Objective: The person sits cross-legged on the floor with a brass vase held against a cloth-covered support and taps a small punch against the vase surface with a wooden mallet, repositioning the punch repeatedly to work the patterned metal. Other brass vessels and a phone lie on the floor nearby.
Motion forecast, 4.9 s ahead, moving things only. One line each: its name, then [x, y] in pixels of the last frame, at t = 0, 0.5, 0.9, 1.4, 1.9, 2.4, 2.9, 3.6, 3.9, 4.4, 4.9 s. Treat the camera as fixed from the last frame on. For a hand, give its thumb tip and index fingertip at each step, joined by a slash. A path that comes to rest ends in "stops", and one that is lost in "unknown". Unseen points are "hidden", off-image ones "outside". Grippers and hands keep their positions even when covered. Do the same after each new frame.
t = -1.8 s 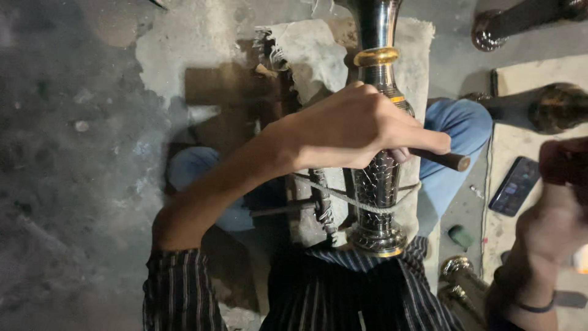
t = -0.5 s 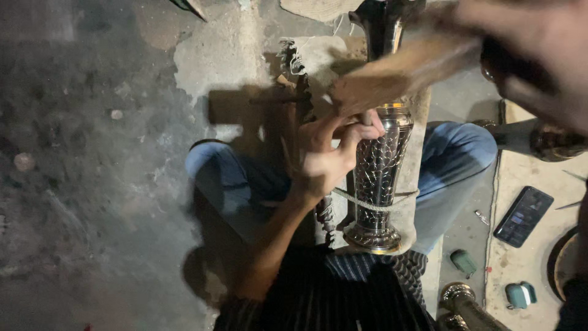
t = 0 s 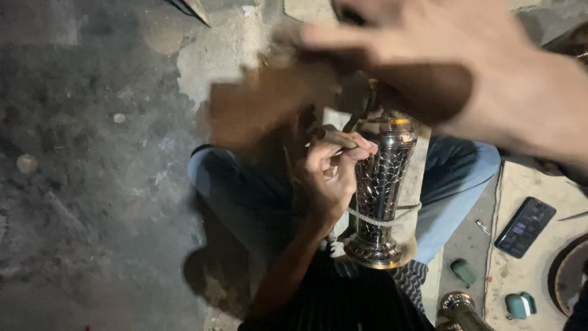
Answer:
small metal punch: [340, 141] [335, 148] [334, 147] [371, 127] [448, 154] [449, 157] [406, 133] [388, 134] [378, 133] [399, 132] [420, 131]
wooden mallet stick: [299, 92] [305, 113] [407, 104] [496, 96] [524, 138] [555, 153] [562, 100] [438, 102] [444, 69] [419, 106] [517, 82]
left hand: [358, 148]/[354, 142] [361, 152]/[345, 146] [363, 152]/[348, 146] [382, 141]/[382, 124] [415, 154]/[465, 137] [413, 154]/[459, 141] [396, 146]/[415, 120] [379, 138]/[387, 134] [380, 140]/[381, 121] [379, 141]/[390, 136] [391, 138]/[418, 122]
right hand: [361, 63]/[293, 44] [326, 78]/[262, 46] [378, 91]/[347, 60] [455, 119]/[486, 94] [474, 155]/[507, 135] [535, 175]/[548, 148] [529, 134]/[510, 111] [490, 105]/[453, 69] [496, 92]/[490, 32] [486, 110]/[460, 62] [513, 129]/[495, 70]

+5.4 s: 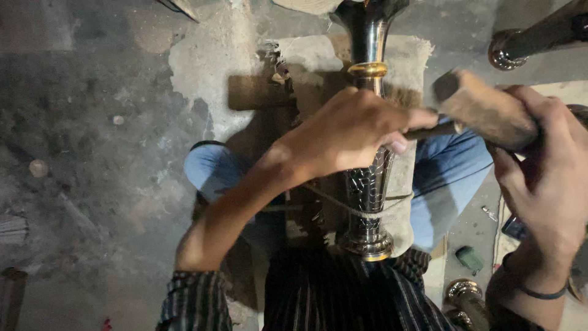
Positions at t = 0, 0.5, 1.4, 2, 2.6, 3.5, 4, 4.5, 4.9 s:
small metal punch: [430, 131] [444, 156] [350, 122] [357, 121] [365, 121] [429, 144] [411, 132] [358, 123] [353, 131]
wooden mallet stick: [487, 110] [552, 176] [512, 64] [332, 93] [404, 72] [562, 149] [566, 118] [395, 50] [316, 128]
left hand: [401, 131]/[435, 114] [409, 139]/[466, 137] [361, 131]/[357, 128] [360, 123]/[361, 121] [367, 122]/[370, 123] [405, 141]/[442, 130] [389, 130]/[414, 114] [356, 129]/[365, 126] [354, 143]/[354, 136]
right hand: [495, 142]/[516, 105] [517, 160]/[557, 154] [451, 95]/[475, 83] [416, 58]/[348, 40] [489, 70]/[463, 22] [513, 164]/[535, 142] [522, 137]/[529, 113] [476, 62]/[468, 42] [381, 99]/[329, 49]

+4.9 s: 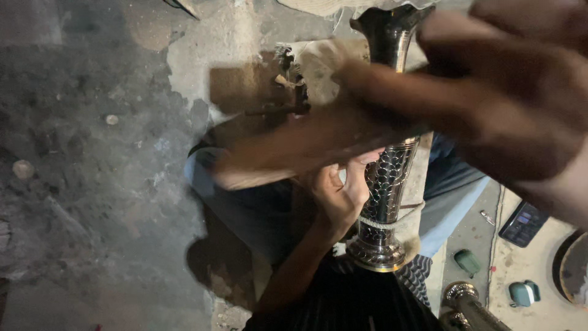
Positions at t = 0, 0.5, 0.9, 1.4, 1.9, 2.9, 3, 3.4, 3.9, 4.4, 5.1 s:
small metal punch: [362, 137] [355, 145] [316, 148] [275, 152] [242, 155] [282, 191] [284, 193] [310, 167] [326, 173] [397, 139] [456, 185]
wooden mallet stick: [331, 136] [354, 88] [282, 194] [392, 144] [500, 148] [485, 131] [485, 132] [476, 166] [465, 156] [461, 152] [546, 197]
left hand: [361, 149]/[362, 142] [366, 140]/[371, 142] [366, 159]/[370, 148] [326, 151]/[314, 141] [258, 158]/[242, 152] [297, 194]/[287, 186] [299, 197]/[289, 188] [327, 172]/[321, 164] [322, 184]/[330, 168] [397, 156]/[415, 134] [424, 177]/[473, 174]
right hand: [398, 108]/[348, 56] [437, 73]/[407, 39] [325, 120]/[296, 95] [463, 114]/[430, 64] [462, 149]/[490, 143] [462, 134]/[496, 124] [461, 135]/[495, 125] [431, 168]/[452, 162] [425, 171]/[446, 158] [425, 164]/[447, 161] [506, 183]/[563, 173]

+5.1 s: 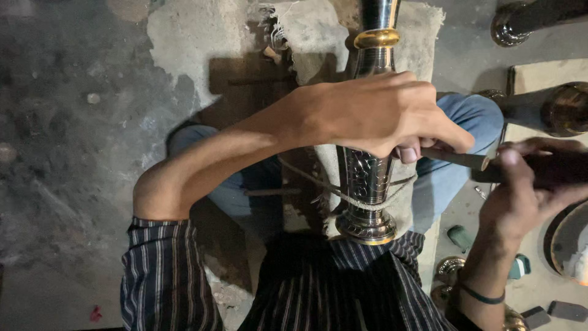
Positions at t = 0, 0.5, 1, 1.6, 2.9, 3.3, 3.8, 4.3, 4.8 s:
small metal punch: [450, 157] [429, 126] [410, 108] [430, 123] [445, 137] [448, 139] [444, 136] [450, 139] [436, 118]
wooden mallet stick: [542, 170] [541, 141] [571, 60] [558, 109] [476, 151] [538, 145] [524, 143] [559, 150] [505, 167]
left hand: [418, 150]/[468, 145] [408, 130]/[446, 112] [393, 115]/[401, 110] [401, 132]/[435, 109] [409, 130]/[457, 116] [409, 131]/[461, 121] [405, 124]/[453, 118] [417, 131]/[462, 123] [413, 123]/[451, 112]
right hand: [502, 157]/[561, 145] [492, 152]/[571, 128] [521, 113]/[574, 59] [517, 127]/[560, 88] [497, 160]/[523, 136] [505, 162]/[546, 129] [501, 157]/[543, 127] [534, 165]/[541, 158] [481, 179]/[498, 167]

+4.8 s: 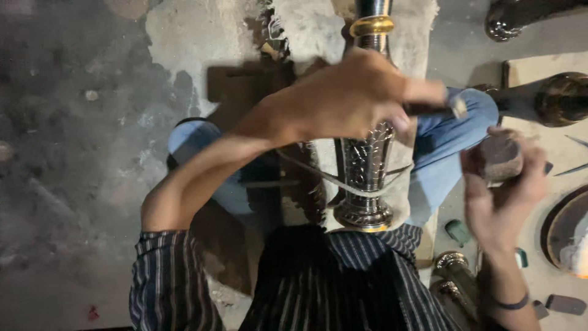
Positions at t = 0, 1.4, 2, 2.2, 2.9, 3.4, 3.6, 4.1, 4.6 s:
small metal punch: [432, 109] [428, 88] [413, 98] [411, 100] [406, 98] [390, 98] [381, 99] [346, 118] [326, 118]
wooden mallet stick: [501, 158] [506, 85] [567, 71] [567, 69] [530, 57] [525, 50] [480, 54] [371, 59] [439, 59]
left hand: [409, 113]/[446, 102] [401, 99]/[431, 69] [393, 106]/[406, 93] [392, 112]/[403, 99] [385, 100]/[396, 92] [372, 101]/[388, 93] [371, 104]/[392, 90] [351, 117]/[349, 115] [350, 122]/[343, 117]
right hand: [477, 170]/[494, 158] [515, 110]/[527, 86] [531, 92]/[528, 91] [530, 98]/[526, 88] [537, 75]/[534, 49] [515, 50]/[510, 27] [488, 85]/[464, 52] [427, 51]/outside [475, 78]/[461, 16]

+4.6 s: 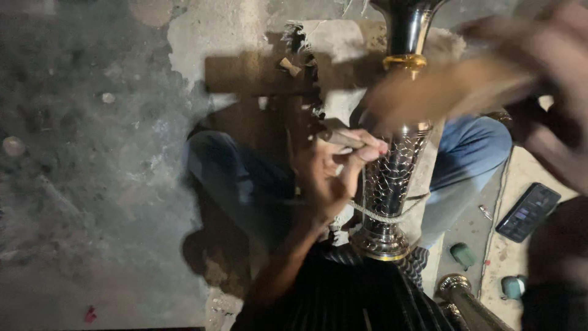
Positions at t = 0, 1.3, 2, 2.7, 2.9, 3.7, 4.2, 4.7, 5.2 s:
small metal punch: [345, 140] [399, 120] [404, 125] [410, 130] [419, 137] [432, 157] [331, 104] [294, 128] [348, 90]
wooden mallet stick: [459, 90] [473, 72] [412, 108] [566, 73] [574, 104] [508, 172] [414, 232] [364, 259] [352, 267]
engraved brass vase with gold bands: [397, 131] [397, 131] [397, 131] [397, 131] [397, 131] [397, 131] [397, 131] [392, 132] [388, 121]
left hand: [367, 145]/[362, 141] [390, 129]/[405, 122] [370, 143]/[387, 149] [393, 135]/[419, 111] [391, 145]/[420, 119] [405, 139]/[442, 145] [341, 116]/[346, 118] [310, 142]/[301, 128] [362, 112]/[357, 93]
right hand: [494, 111]/[485, 52] [532, 122]/[493, 61] [477, 112]/[458, 29] [496, 95]/[492, 99] [515, 123]/[520, 94] [509, 176]/[551, 161] [419, 238]/[413, 211] [383, 239]/[381, 236] [379, 248]/[357, 233]

